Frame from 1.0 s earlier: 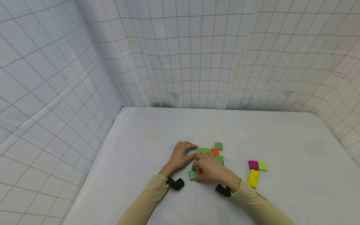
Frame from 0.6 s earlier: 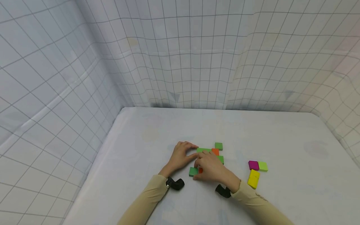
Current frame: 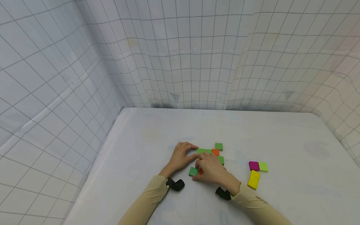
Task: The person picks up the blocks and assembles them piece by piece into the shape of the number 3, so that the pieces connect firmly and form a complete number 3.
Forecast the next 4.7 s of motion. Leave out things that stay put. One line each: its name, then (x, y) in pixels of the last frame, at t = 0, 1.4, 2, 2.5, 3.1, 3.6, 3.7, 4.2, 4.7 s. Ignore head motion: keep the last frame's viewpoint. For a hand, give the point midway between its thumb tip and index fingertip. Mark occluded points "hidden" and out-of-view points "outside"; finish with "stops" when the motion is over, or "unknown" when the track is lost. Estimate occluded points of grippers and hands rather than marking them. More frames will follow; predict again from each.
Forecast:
magenta square block: (254, 166) (254, 166) (254, 166) (254, 166) (254, 166) (254, 166) (254, 166) (249, 161) (234, 145)
right hand: (189, 175) (189, 176) (190, 175) (190, 174) (210, 167) (247, 165) (247, 166) (242, 161) (228, 145)

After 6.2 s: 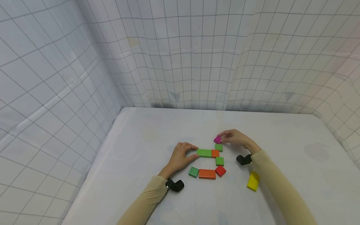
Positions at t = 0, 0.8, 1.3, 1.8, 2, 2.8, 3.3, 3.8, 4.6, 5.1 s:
yellow rectangular block: (254, 181) (254, 181) (254, 181) (250, 176) (246, 169) (238, 153) (237, 145) (225, 130) (209, 133) (209, 134)
right hand: (214, 139) (230, 154) (245, 175) (245, 174) (241, 167) (235, 153) (235, 144) (222, 130) (207, 132) (207, 134)

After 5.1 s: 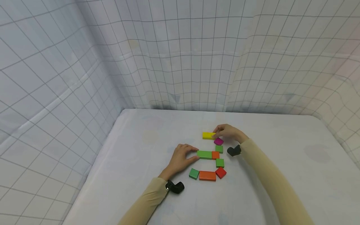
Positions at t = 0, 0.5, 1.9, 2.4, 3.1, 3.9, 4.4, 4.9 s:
lime-green square block: (262, 170) (262, 170) (262, 170) (262, 170) (257, 162) (227, 129) (214, 125) (201, 126)
right hand: (208, 135) (208, 136) (228, 141) (256, 165) (252, 162) (223, 129) (210, 125) (197, 126)

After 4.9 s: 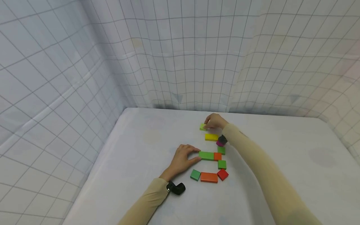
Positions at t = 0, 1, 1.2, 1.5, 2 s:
lime-green square block: (203, 127) (200, 133) (200, 134) stops
right hand: (199, 127) (195, 132) (196, 133) stops

